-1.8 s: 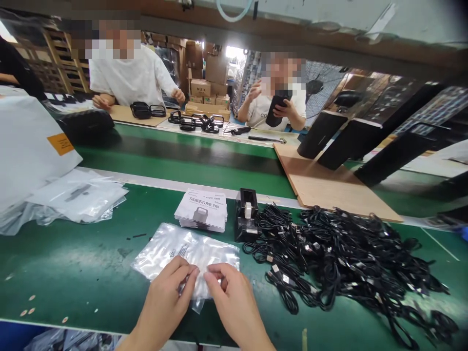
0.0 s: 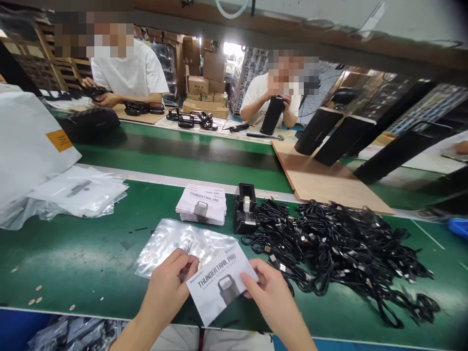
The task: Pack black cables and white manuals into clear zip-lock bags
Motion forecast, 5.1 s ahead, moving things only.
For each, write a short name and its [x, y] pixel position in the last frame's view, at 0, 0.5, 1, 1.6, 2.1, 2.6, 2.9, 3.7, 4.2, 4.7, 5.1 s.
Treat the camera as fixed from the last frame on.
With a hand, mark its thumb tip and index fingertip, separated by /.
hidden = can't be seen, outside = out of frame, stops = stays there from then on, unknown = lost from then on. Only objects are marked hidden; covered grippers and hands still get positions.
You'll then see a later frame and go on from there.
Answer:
white Thunder Trail Pro manual: [222, 283] [246, 273] [235, 275] [220, 279] [181, 257] [180, 257] [179, 261] [186, 222] [152, 243] [189, 264] [201, 261]
clear zip-lock bag: [183, 252] [188, 255] [195, 260] [189, 255] [183, 258] [184, 260] [184, 263] [183, 228] [152, 249] [190, 263] [200, 261]
coiled black USB cable: [284, 278] [284, 278] [284, 278] [284, 278] [284, 278] [257, 266] [229, 255] [178, 247] [137, 253] [185, 279] [203, 274]
left hand: [198, 263]/[198, 271] [202, 262]/[201, 271] [207, 271]/[207, 273] [209, 275]/[208, 277] [213, 267]/[210, 275] [217, 264]/[214, 271] [213, 262]/[211, 270] [164, 220]/[172, 193] [124, 211]/[123, 221] [179, 234]/[190, 243] [181, 225]/[191, 239]
right hand: [242, 270]/[242, 267] [258, 289]/[256, 295] unknown

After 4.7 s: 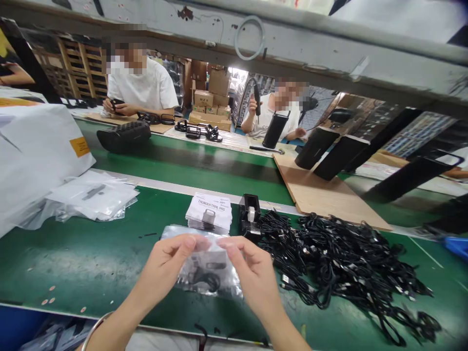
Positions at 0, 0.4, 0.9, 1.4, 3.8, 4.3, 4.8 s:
white Thunder Trail Pro manual: [207, 265] [219, 263] [221, 254] [218, 271] hidden hidden hidden
clear zip-lock bag: [207, 265] [218, 263] [219, 257] [216, 271] hidden hidden hidden
coiled black USB cable: [204, 279] [221, 273] [222, 266] [207, 284] hidden hidden hidden
left hand: [197, 238]/[205, 247] [200, 229]/[208, 243] [197, 217]/[206, 225] [213, 247]/[212, 238] unknown
right hand: [226, 249]/[218, 246] [244, 236]/[235, 234] [252, 236]/[246, 239] [235, 250]/[231, 254] [215, 222]/[215, 218] [214, 223]/[213, 220] [217, 215]/[217, 218]

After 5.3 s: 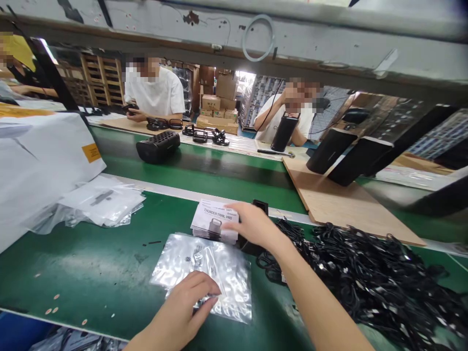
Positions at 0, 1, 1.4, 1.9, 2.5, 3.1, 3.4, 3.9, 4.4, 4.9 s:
white Thunder Trail Pro manual: [215, 218] [222, 218] [214, 217] [214, 219] [270, 299] [267, 304] [254, 296] [246, 324] [221, 286] [209, 267]
left hand: [212, 298]/[220, 302] [250, 290]/[258, 263] [209, 305]/[222, 290] [183, 274]/[202, 258] [206, 280]/[207, 277] [216, 277]/[216, 292] [216, 279]/[216, 290] [221, 292]/[218, 290] [224, 291]/[222, 304] [228, 284]/[223, 294]
right hand: [228, 219]/[230, 208] [275, 247]/[270, 238] [223, 234]/[220, 221] [228, 231]/[221, 233] [284, 305]/[283, 312] [282, 310]/[275, 309] [268, 304]/[262, 309] [256, 326]/[252, 331] [232, 298]/[232, 308] [302, 288]/[297, 273]

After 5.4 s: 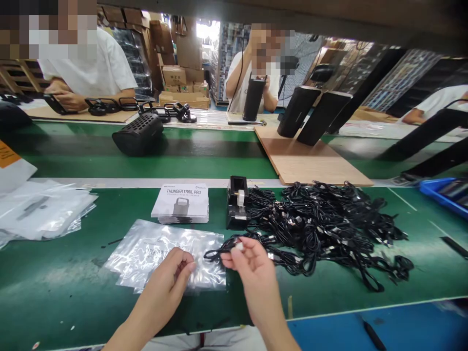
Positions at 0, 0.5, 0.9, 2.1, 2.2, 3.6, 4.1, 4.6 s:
white Thunder Trail Pro manual: [161, 258] [167, 259] [139, 251] [199, 266] [206, 266] [181, 265] hidden hidden
clear zip-lock bag: [168, 258] [160, 260] [128, 261] [190, 268] [199, 270] [176, 274] hidden hidden
coiled black USB cable: [224, 251] [168, 276] [124, 280] [185, 272] [195, 274] [174, 277] hidden hidden
left hand: [192, 262]/[192, 272] [164, 245]/[165, 254] [133, 253]/[149, 205] [188, 238]/[185, 225] [192, 239]/[193, 248] [158, 253]/[160, 247] unknown
right hand: [239, 245]/[240, 241] [172, 265]/[171, 256] [134, 244]/[136, 254] [223, 238]/[204, 253] [229, 231]/[215, 232] [196, 262]/[211, 277] [185, 218]/[184, 210] [187, 209]/[183, 211]

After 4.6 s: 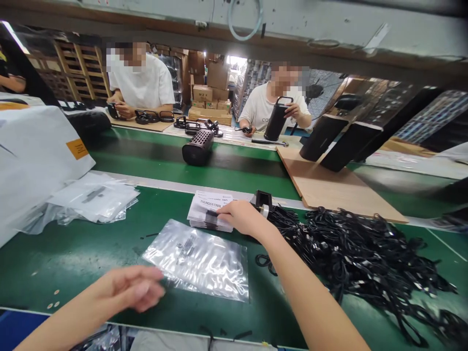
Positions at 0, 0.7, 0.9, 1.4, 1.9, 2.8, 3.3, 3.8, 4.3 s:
white Thunder Trail Pro manual: [211, 210] [262, 280] [262, 282] [245, 278] [237, 286] [241, 268] [238, 271] [194, 259] [197, 256]
coiled black USB cable: [277, 261] [277, 261] [277, 261] [277, 261] [277, 261] [277, 261] [277, 261] [277, 261] [263, 260]
left hand: [157, 271]/[170, 264] [216, 266]/[210, 268] [213, 262]/[211, 275] [211, 263]/[213, 270] [212, 269]/[211, 274] [208, 263]/[207, 263] [212, 265]/[209, 269] [221, 271]/[221, 276] [223, 272]/[222, 279]
right hand: [220, 216]/[216, 217] [277, 288]/[276, 295] [278, 289]/[275, 297] [255, 288]/[252, 294] [251, 294]/[254, 321] [257, 278]/[261, 288] [252, 280]/[254, 290] [219, 268]/[218, 274] [267, 258]/[264, 257]

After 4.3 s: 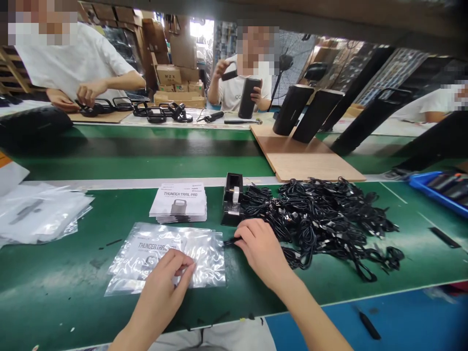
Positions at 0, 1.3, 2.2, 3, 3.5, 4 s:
white Thunder Trail Pro manual: [157, 257] [140, 269] [174, 269] [173, 268] [178, 271] [179, 276]
clear zip-lock bag: [167, 260] [157, 265] [171, 273] [171, 269] [176, 274] [177, 279]
coiled black USB cable: [234, 243] [163, 252] [160, 286] [163, 284] [170, 287] [170, 292]
left hand: [192, 265]/[194, 272] [171, 258]/[175, 262] [162, 247]/[168, 255] [157, 244]/[160, 243] [175, 247]/[182, 244] [173, 253]/[174, 262]
right hand: [238, 240]/[235, 240] [178, 260]/[162, 262] [188, 248]/[189, 236] [198, 241]/[184, 246] [210, 237]/[197, 226] [219, 222]/[222, 220]

